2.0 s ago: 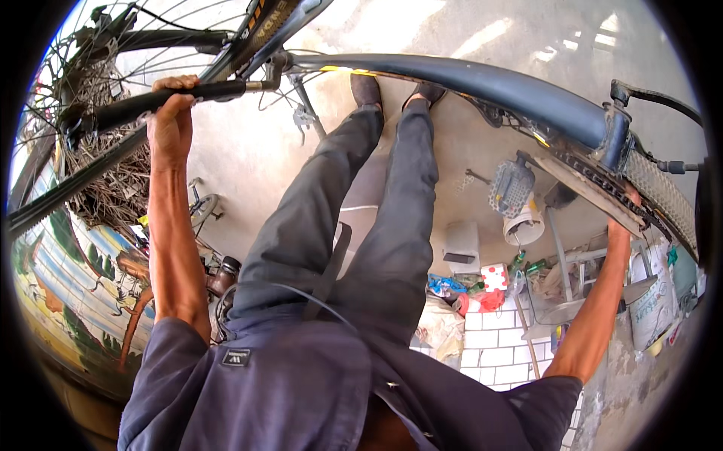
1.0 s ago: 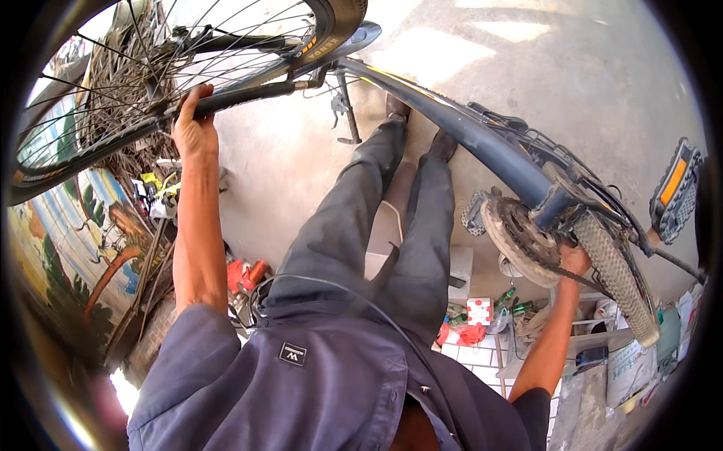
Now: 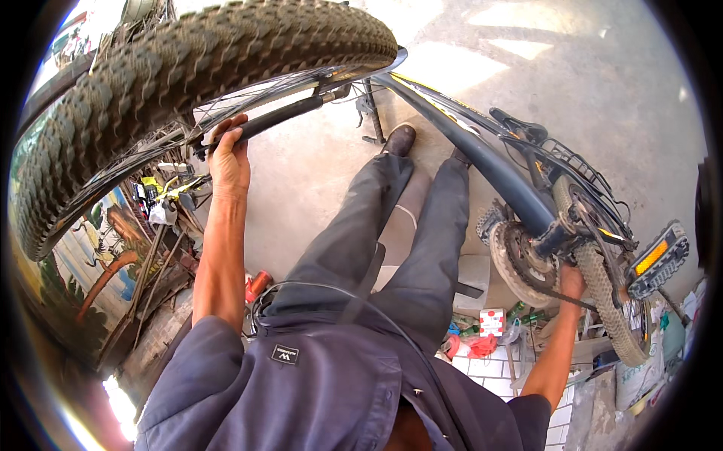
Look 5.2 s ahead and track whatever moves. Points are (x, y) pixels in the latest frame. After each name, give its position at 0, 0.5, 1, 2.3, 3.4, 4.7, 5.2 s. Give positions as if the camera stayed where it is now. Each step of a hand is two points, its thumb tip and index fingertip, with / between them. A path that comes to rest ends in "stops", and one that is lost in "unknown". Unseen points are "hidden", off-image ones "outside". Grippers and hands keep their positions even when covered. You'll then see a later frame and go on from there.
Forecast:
left hand: (236, 132)/(230, 121) (231, 128)/(227, 118) (233, 144)/(233, 136) (406, 214)/(408, 196) (435, 210)/(438, 200) (460, 220)/(466, 213) (487, 190)/(492, 177)
right hand: (565, 254)/(575, 250) (566, 248)/(576, 240) (572, 246)/(585, 237) (413, 228)/(424, 217) (456, 193)/(465, 191) (474, 221)/(480, 214) (479, 229)/(501, 221)

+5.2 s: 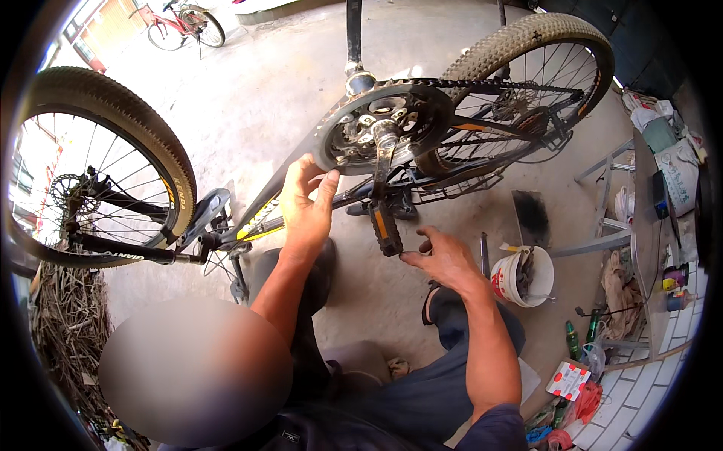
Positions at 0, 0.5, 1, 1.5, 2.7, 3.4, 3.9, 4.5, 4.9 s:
dark blue mountain bike: (316, 147) (318, 146) (313, 153) (310, 156) (312, 158) (310, 166) (304, 163) stops
left hand: (332, 174)/(323, 159) (327, 172)/(314, 159) (327, 165)/(300, 139) (321, 187)/(292, 147) (281, 192)/(269, 159) (289, 185)/(280, 153) (294, 186)/(282, 154) stops
right hand: (405, 257)/(421, 234) (373, 250)/(392, 228) (381, 247)/(396, 243) (379, 245)/(393, 249) (248, 226)/(293, 233) (542, 131)/(523, 145) (459, 196)/(456, 205) (396, 218)/(432, 197) (319, 238)/(330, 249)

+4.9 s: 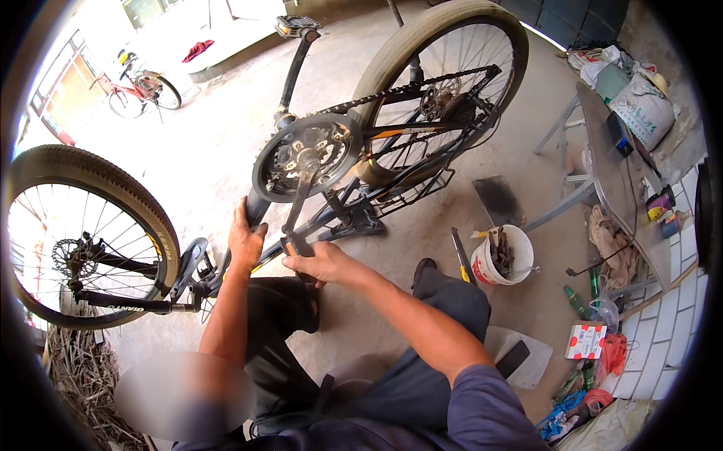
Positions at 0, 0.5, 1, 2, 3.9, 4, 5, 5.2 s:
right hand: (285, 262)/(300, 270) (338, 242)/(360, 230) (398, 194)/(431, 166) (393, 201)/(404, 194) (384, 209)/(397, 206) (388, 206)/(400, 203) (457, 154)/(428, 151) (439, 163)/(420, 165)

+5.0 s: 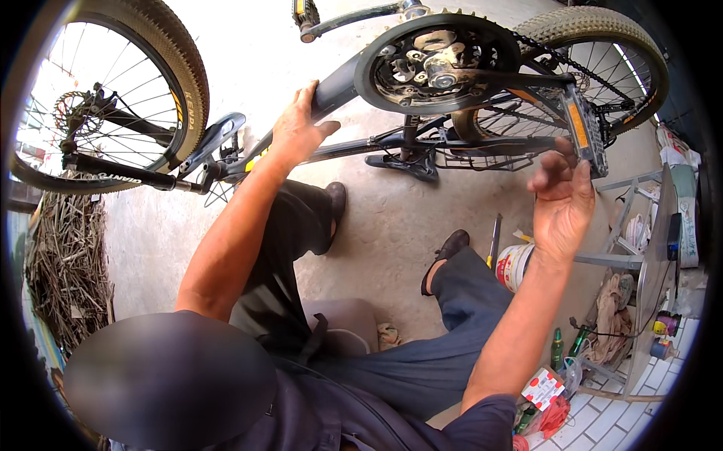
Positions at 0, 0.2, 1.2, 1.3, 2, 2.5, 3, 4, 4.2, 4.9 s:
left hand: (336, 124)/(315, 81) (337, 121)/(315, 81) (362, 85)/(347, 89) (364, 88)/(347, 92) (348, 123)/(341, 122) (207, 213)/(201, 209) (237, 163)/(222, 141) (269, 132)/(266, 119) (304, 129)/(302, 117) (292, 125)/(293, 116)
right hand: (592, 166)/(558, 140) (568, 162)/(540, 149) (591, 175)/(597, 151) (590, 176)/(598, 150) (535, 155)/(531, 149) (517, 147)/(514, 148) (493, 139)/(491, 141) (541, 251)/(536, 250) (483, 296)/(477, 299) (426, 285)/(430, 284)

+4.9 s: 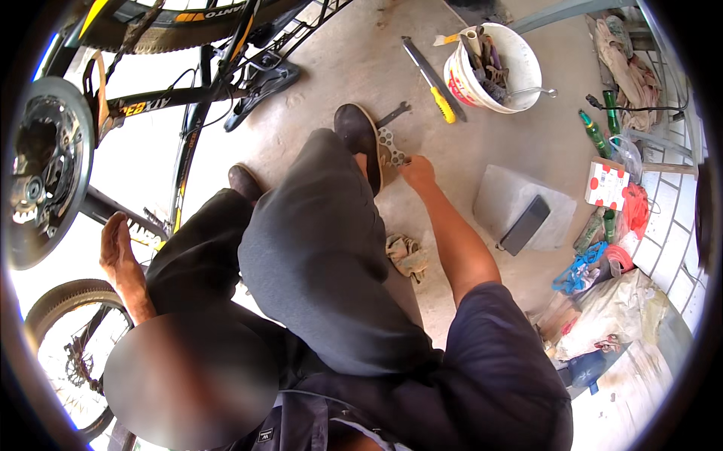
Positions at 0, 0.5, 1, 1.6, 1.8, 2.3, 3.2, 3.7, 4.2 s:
white tool bucket: (494, 69) (494, 69) (494, 68) (488, 74) (488, 84) (496, 86) stops
yellow-handled screwdriver: (435, 92) (435, 92) (435, 92) (435, 92) (435, 92) (435, 92) (485, 52) (533, 17) (342, 56)
left hand: (122, 225)/(119, 214) (117, 226)/(117, 215) (116, 225)/(118, 215) (116, 223)/(117, 213) (115, 221)/(115, 210) (116, 219)/(116, 209) (132, 209)/(133, 200) (127, 203)/(125, 192) (133, 169)/(122, 163)
right hand: (399, 167)/(404, 162) (450, 121)/(451, 121) (484, 88)/(486, 85) (484, 116)/(486, 113) (488, 131)/(489, 125) (429, 154)/(437, 144) (449, 148)/(447, 154) (601, 87)/(579, 78) (341, 44)/(359, 42)

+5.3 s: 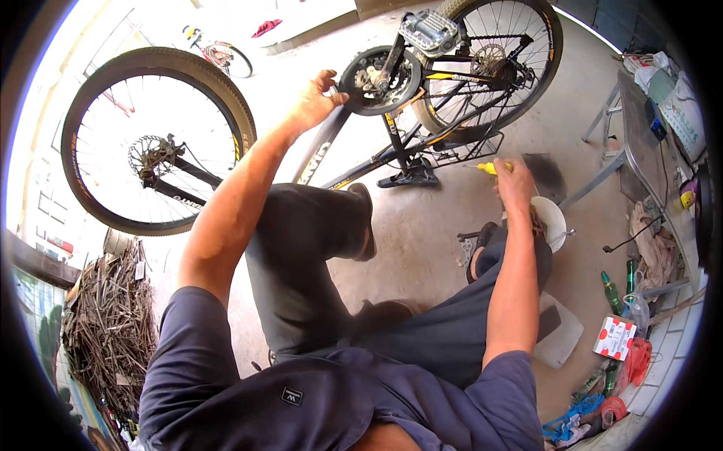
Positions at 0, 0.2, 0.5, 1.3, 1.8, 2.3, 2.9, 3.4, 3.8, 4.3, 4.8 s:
yellow-handled screwdriver: (482, 167) (478, 165) (470, 161) (466, 147) (448, 158) (455, 153) (450, 157) (446, 159) (443, 161) (439, 160) (429, 173)
left hand: (347, 98)/(334, 76) (353, 98)/(345, 77) (349, 92)/(337, 77) (373, 120)/(372, 123) (373, 119)/(372, 124) (368, 124)/(372, 126) (392, 130)/(393, 141) (393, 105)/(402, 113) (392, 105)/(402, 114) (396, 106)/(404, 114) (402, 112)/(405, 125)
right hand: (497, 157)/(499, 165) (491, 155)/(493, 163) (493, 152)/(492, 159) (502, 155)/(489, 154) (467, 168)/(468, 166) (467, 165)/(469, 165) (471, 162)/(463, 172) (467, 167)/(459, 178) (457, 169)/(452, 176) (446, 175)/(448, 170) (425, 197)/(439, 178)

